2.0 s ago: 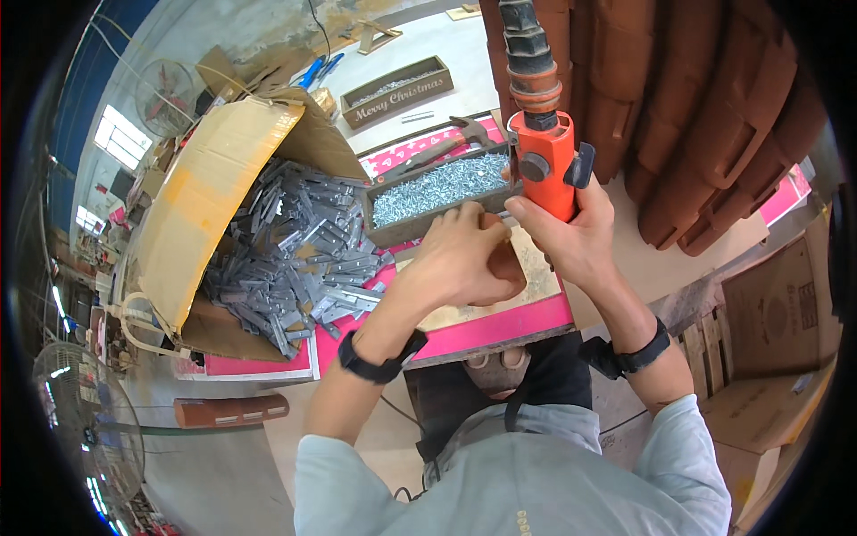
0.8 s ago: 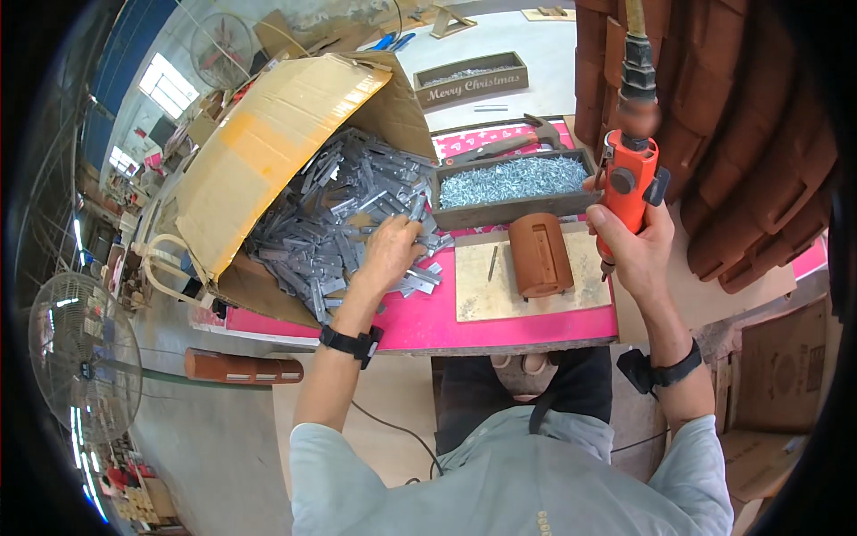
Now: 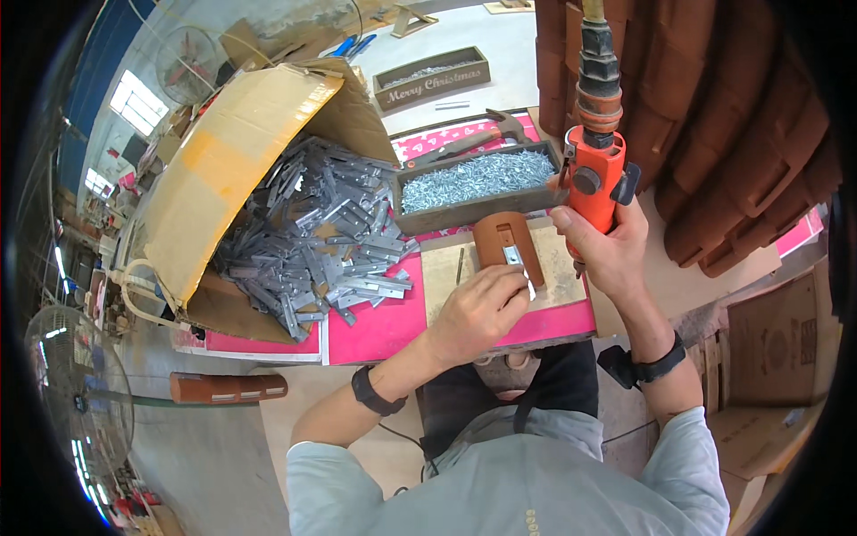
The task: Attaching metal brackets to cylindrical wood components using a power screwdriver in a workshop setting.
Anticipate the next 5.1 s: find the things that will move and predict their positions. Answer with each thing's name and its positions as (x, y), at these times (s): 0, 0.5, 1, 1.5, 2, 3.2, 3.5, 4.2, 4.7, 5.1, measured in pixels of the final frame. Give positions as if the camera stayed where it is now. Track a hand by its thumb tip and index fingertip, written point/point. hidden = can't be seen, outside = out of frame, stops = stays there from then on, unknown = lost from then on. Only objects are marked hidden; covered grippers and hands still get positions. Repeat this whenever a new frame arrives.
orange power screwdriver: (592, 185) (587, 181) (590, 172) (598, 183) (594, 175) (507, 108) (504, 111) (495, 119) (502, 136) (525, 144)
flat metal bracket: (520, 272) (518, 272) (513, 257) (513, 257) (513, 257) (513, 257) (513, 257) (513, 257) (514, 255) (499, 242)
left hand: (516, 305)/(523, 291) (521, 313)/(521, 291) (467, 206)/(456, 182) (450, 200)/(451, 194) (440, 185)/(433, 183) (506, 248)/(501, 220) (507, 247)/(502, 219) (499, 240)/(499, 218) (511, 269)/(501, 223) (516, 273)/(501, 216)
right hand: (558, 213)/(572, 170) (547, 212)/(565, 178) (549, 204)/(567, 171) (557, 210)/(576, 174) (555, 204)/(573, 168) (464, 145)/(490, 113) (465, 148)/(489, 114) (459, 153)/(490, 119) (466, 168)/(493, 133) (481, 170)/(497, 150)

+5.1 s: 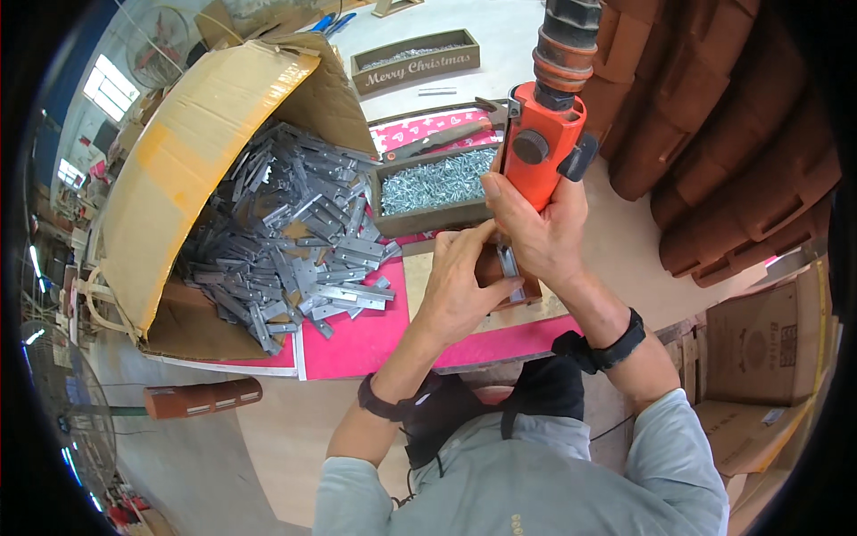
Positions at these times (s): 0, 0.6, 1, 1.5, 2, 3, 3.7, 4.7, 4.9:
orange power screwdriver: (540, 150) (560, 103) (609, 143) (611, 144) (566, 135) (543, 149) (536, 167) (562, 185) (574, 189)
left hand: (511, 285)/(496, 222) (478, 228)/(470, 199) (444, 192)/(439, 184) (431, 182)/(425, 181) (488, 280)/(492, 265) (501, 283)/(499, 254) (499, 281)/(502, 259) (518, 309)/(499, 233) (518, 310)/(498, 227)
right hand: (486, 176)/(506, 154) (508, 144)/(533, 103) (561, 172)/(581, 138) (563, 173)/(581, 137) (510, 185)/(529, 137) (489, 202)/(516, 152) (483, 212)/(516, 163) (493, 225)/(527, 164) (506, 223)/(529, 173)

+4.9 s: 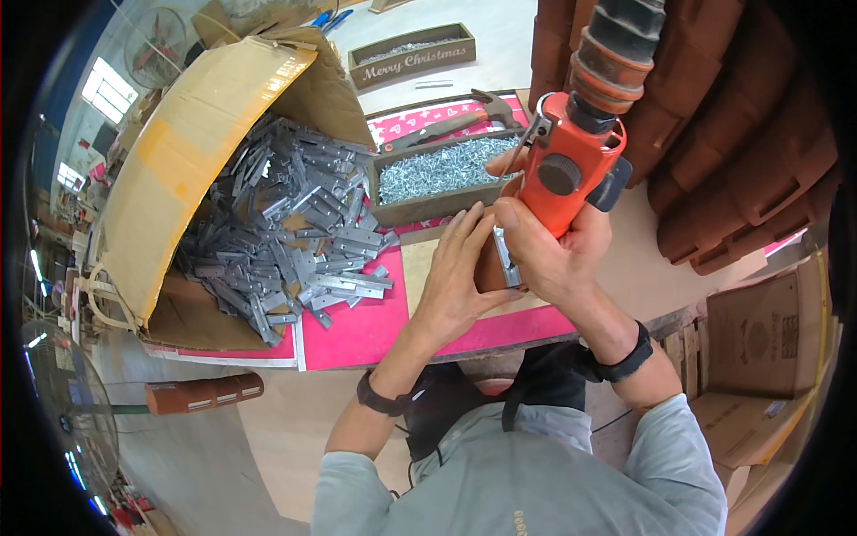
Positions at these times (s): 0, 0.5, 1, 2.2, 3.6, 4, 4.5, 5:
orange power screwdriver: (564, 169) (555, 180) (567, 135) (612, 167) (620, 176) (609, 166) (603, 176) (607, 162)
brown slotted wooden cylinder: (499, 259) (498, 260) (501, 250) (142, 406) (301, 383) (232, 417) (139, 380) (143, 392)
flat metal bracket: (506, 257) (506, 257) (506, 257) (146, 417) hidden hidden (154, 397) (144, 409)
left hand: (515, 296)/(492, 213) (512, 295)/(488, 213) (500, 292)/(465, 214) (121, 426)/(131, 418) (310, 382)/(277, 383) (234, 423)/(205, 422) (137, 384)/(116, 388) (133, 409)/(119, 414)
right hand: (497, 204)/(518, 155) (488, 215)/(512, 177) (512, 186)/(539, 129) (609, 149)/(606, 125) (616, 147)/(609, 120) (598, 146)/(599, 121) (592, 156)/(589, 134) (591, 162)/(589, 139)

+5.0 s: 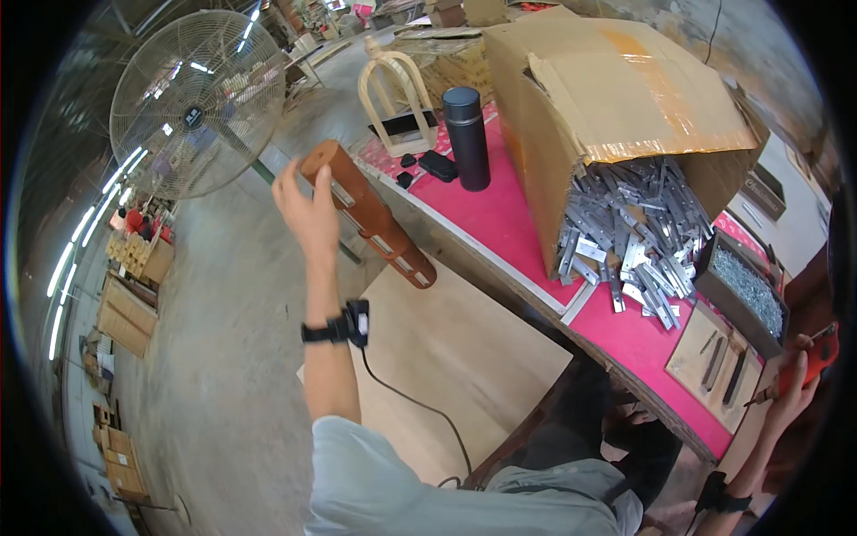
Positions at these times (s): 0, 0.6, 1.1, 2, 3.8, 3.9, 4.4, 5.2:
orange power screwdriver: (806, 364) (807, 378) (809, 375) hidden hidden hidden hidden (815, 380)
left hand: (338, 175)/(310, 161) outside (596, 514)/(603, 507) unknown
right hand: (803, 357)/(808, 343) (804, 371)/(810, 354) (791, 380)/(802, 371) unknown

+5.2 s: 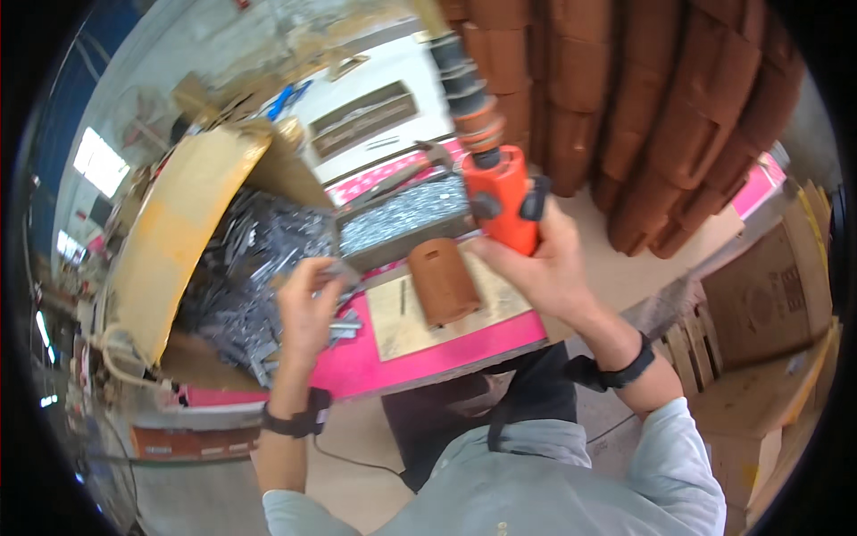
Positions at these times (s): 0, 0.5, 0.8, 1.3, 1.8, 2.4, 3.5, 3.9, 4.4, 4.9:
orange power screwdriver: (501, 204) (504, 201) (496, 204) (494, 200) (452, 195) (457, 161) (385, 145) (384, 147) (381, 148) (388, 160)
flat metal bracket: (340, 275) (442, 306) (447, 310) (432, 282) stops
left hand: (338, 281)/(332, 264) (451, 337)/(450, 324) (460, 341)/(456, 328) (448, 304)/(428, 280) (386, 237)/(383, 231) (379, 225)/(377, 224) (426, 276)/(418, 256) (426, 274)/(418, 255) (423, 270)/(415, 251) (426, 272)/(422, 253)
right hand: (469, 245)/(488, 195) (472, 243)/(488, 199) (463, 247)/(479, 203) (462, 243)/(476, 199) (429, 235)/(445, 190) (426, 206)/(442, 156) (355, 189)/(368, 153) (354, 188)/(370, 155) (349, 194)/(374, 156) (361, 197)/(385, 160)

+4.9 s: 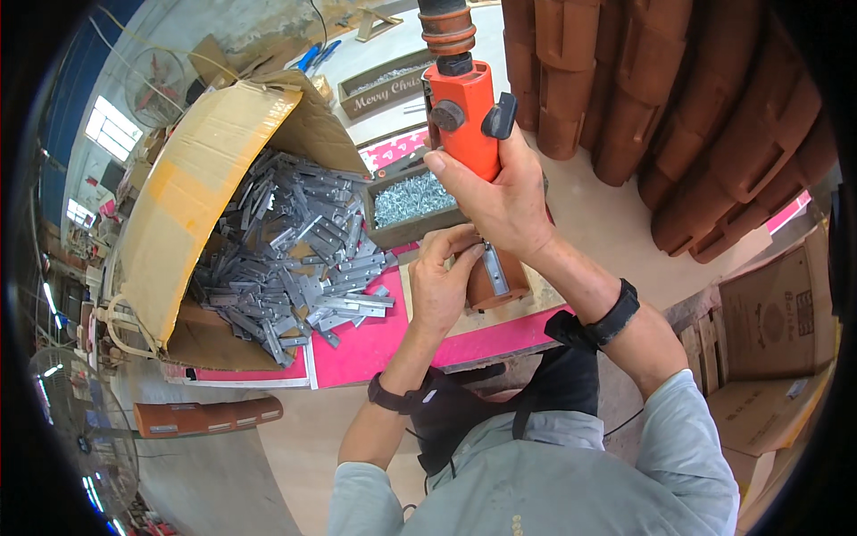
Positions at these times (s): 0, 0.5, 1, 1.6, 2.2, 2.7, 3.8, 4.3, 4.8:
orange power screwdriver: (463, 123) (468, 137) (488, 142) (504, 107) (498, 124) (479, 119) (518, 131) (496, 141) (488, 146)
small silver screw: hidden hidden hidden hidden hidden hidden (463, 284) (485, 277) (492, 278)
left hand: (477, 249)/(474, 229) (498, 279)/(477, 230) (509, 293)/(473, 219) (466, 234)/(456, 205) (426, 178)/(430, 160) (398, 177)/(397, 156) (453, 285)/(461, 272) (487, 286)/(480, 255) (490, 287)/(480, 255)
right hand: (429, 162)/(458, 123) (430, 179)/(459, 137) (444, 183)/(462, 145) (461, 154)/(479, 111) (477, 169)/(511, 121) (464, 170)/(499, 106) (469, 187)/(493, 137) (447, 200)/(469, 147) (440, 204)/(466, 154)

